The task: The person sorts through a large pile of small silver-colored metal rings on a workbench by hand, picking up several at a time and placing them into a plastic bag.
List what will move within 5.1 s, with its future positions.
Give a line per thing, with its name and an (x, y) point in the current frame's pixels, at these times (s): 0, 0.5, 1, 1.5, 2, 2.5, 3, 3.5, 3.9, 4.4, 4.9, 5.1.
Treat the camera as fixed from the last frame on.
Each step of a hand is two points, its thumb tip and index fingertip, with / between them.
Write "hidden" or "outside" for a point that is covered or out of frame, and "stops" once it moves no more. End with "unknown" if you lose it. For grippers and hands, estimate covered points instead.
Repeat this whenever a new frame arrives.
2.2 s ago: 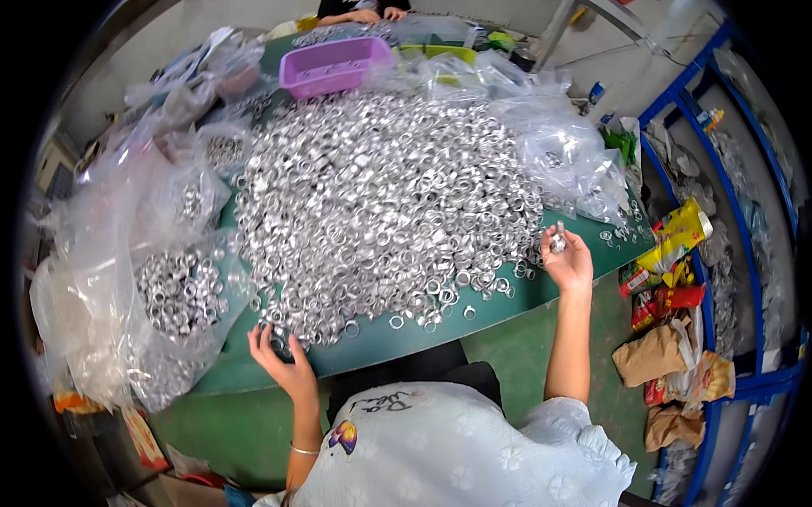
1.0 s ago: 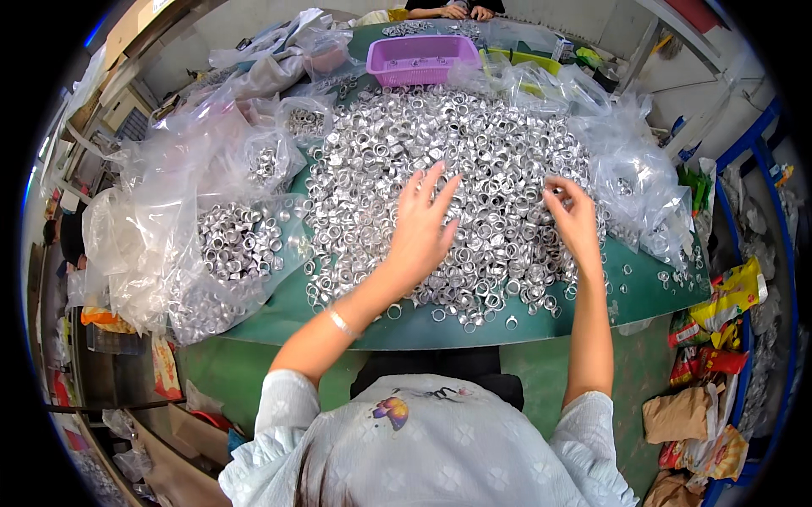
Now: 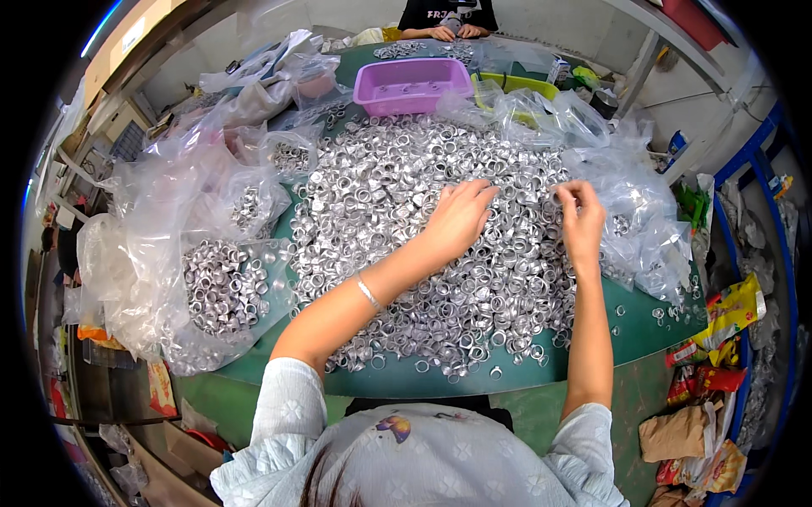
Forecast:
handful of silver metal rings: (570, 200) (546, 205) (552, 188) (568, 212) (546, 216) (570, 221) (530, 227) (557, 206) (531, 226) (559, 210) (455, 325) (449, 330)
handful of silver metal rings: hidden (454, 176) (471, 190) (487, 198) (480, 179) (439, 198) (439, 210) (439, 223) (436, 240) (449, 261) (447, 327) (443, 336)
left hand: (488, 213)/(495, 193) (458, 183)/(461, 171) (466, 174)/(481, 176) (487, 203)/(504, 192) (489, 180)/(492, 174) (445, 175)/(447, 189) (476, 229)/(467, 219) (446, 198)/(462, 209) (447, 218)/(461, 220) (456, 239)/(470, 237) (449, 286)/(471, 291) (443, 300)/(456, 300)
right hand: (563, 187)/(563, 186) (530, 201)/(541, 197) (541, 191)/(547, 177) (569, 191)/(559, 186) (535, 212)/(535, 206) (571, 195)/(559, 184) (521, 230)/(523, 218) (544, 204)/(544, 193) (536, 227)/(527, 223) (543, 205)/(545, 206) (448, 333)/(449, 310) (442, 329)/(447, 293)

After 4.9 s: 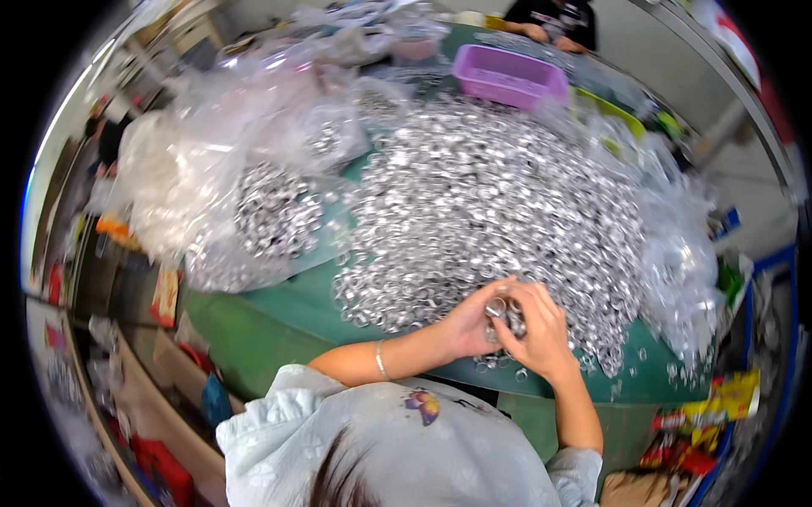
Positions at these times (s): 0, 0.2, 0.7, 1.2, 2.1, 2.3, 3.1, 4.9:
handful of silver metal rings: (505, 317) (498, 320) (264, 211) hidden hidden hidden hidden hidden
handful of silver metal rings: (496, 317) (491, 325) (264, 211) hidden hidden hidden hidden hidden
handful of silver metal rings: hidden hidden hidden hidden hidden hidden (577, 356) (469, 300)
left hand: (509, 278)/(527, 289) (501, 289)/(513, 293) (247, 206)/(257, 197) (377, 212)/(380, 191) (528, 320)/(549, 313) (527, 319)/(545, 314) (531, 327)/(536, 320) (381, 290)/(383, 274)
right hand: (498, 323)/(507, 301) (493, 317)/(510, 284) (531, 327)/(531, 325) (570, 318)/(570, 316) (535, 328)/(550, 319) (532, 330)/(546, 320) (564, 349)/(574, 337) (476, 296)/(469, 276)

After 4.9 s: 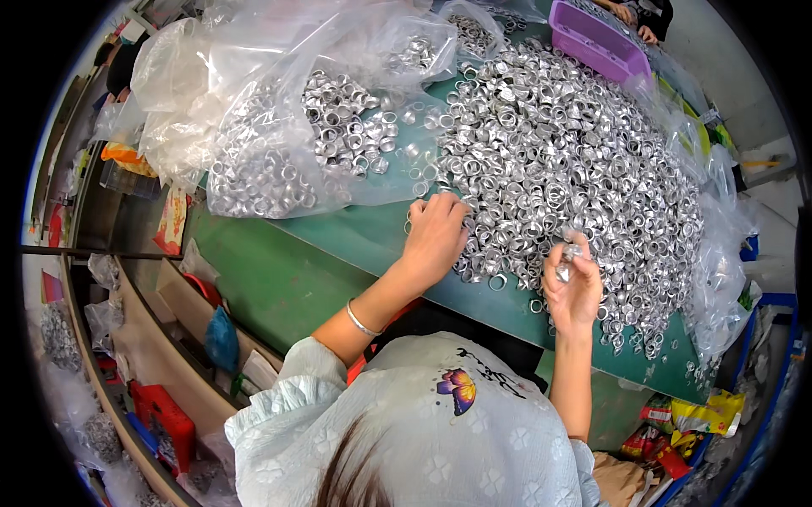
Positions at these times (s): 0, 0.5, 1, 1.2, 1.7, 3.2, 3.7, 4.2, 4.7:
handful of silver metal rings: (567, 260) (564, 245) (561, 230) (545, 240) (510, 278) (546, 271) (489, 297) (427, 292) (421, 297)
left hand: (461, 232)/(469, 213) (458, 233)/(473, 217) (455, 213)/(464, 192) (449, 226)/(461, 216) (461, 248)/(468, 236) (460, 211)/(460, 206) (472, 263)/(491, 273) (425, 261)/(440, 271) (418, 270)/(440, 270)
right hand: (577, 258)/(569, 235) (492, 228)/(490, 222) (571, 220)/(555, 213) (563, 222)/(549, 214) (500, 278)/(510, 265) (572, 243)/(554, 256) (471, 287)/(479, 281) (455, 242)/(466, 231) (465, 253)/(460, 236)

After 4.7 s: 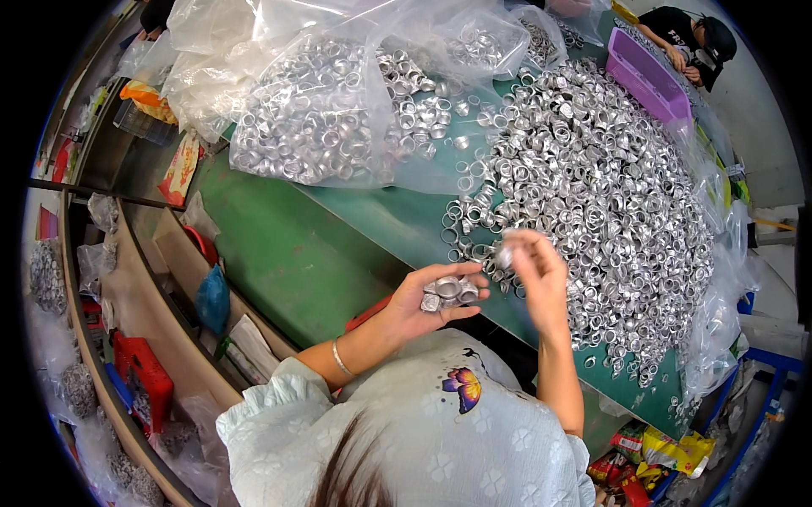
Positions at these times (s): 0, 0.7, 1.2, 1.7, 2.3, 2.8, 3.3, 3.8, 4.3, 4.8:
handful of silver metal rings: (449, 293) (447, 307) (426, 297) (420, 252) (449, 254) (381, 68) hidden hidden hidden hidden
left hand: (451, 265)/(473, 269) (455, 281)/(474, 284) (429, 271)/(447, 268) (426, 228)/(443, 222) (453, 228)/(469, 211) (370, 46)/(380, 39) (527, 156)/(528, 119) (537, 226)/(557, 206) (501, 242)/(523, 233) (553, 233)/(579, 215)
right hand: (504, 257)/(502, 239) (486, 269)/(495, 246) (465, 249)/(467, 243) (473, 237)/(482, 230) (529, 298)/(535, 295) (547, 306)/(553, 304) (560, 237)/(593, 217) (532, 243)/(563, 216) (522, 269)/(533, 255) (534, 286)/(546, 272)

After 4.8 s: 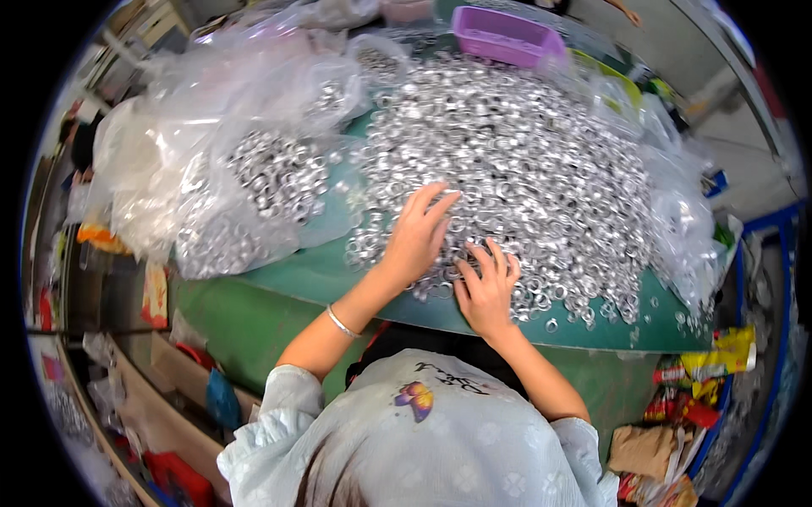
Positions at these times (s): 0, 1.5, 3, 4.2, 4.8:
handful of silver metal rings: hidden hidden (505, 224) (455, 243) (460, 251)
left hand: (445, 225)/(457, 198) (450, 217)/(467, 204) (433, 220)/(427, 210) (408, 231)/(411, 212) (399, 255)/(404, 237)
right hand: (457, 280)/(459, 262) (503, 229)/(495, 219) (516, 209)/(516, 206) (451, 241)/(457, 234) (461, 255)/(457, 240)

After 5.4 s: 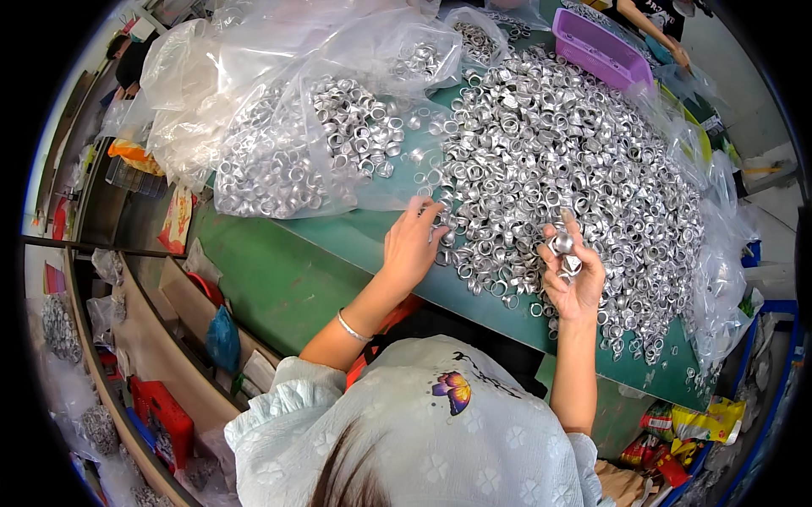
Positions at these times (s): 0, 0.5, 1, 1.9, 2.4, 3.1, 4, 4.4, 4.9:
handful of silver metal rings: (565, 253) (556, 253) (561, 260) (524, 249) (485, 216) (338, 111) hidden hidden hidden
left hand: (440, 229)/(441, 211) (435, 227)/(434, 208) (484, 222)/(496, 209) (509, 219)/(530, 229) (474, 186)/(488, 182) (344, 117)/(322, 114) (498, 227)/(520, 221) (509, 219)/(519, 206) (517, 220)/(522, 203)
right hand: (578, 238)/(565, 218) (568, 235)/(556, 232) (574, 231)/(565, 233) (510, 242)/(526, 227) (472, 237)/(506, 194) (531, 229)/(563, 204) (570, 209)/(574, 204) (571, 206)/(573, 201) (546, 231)/(553, 213)

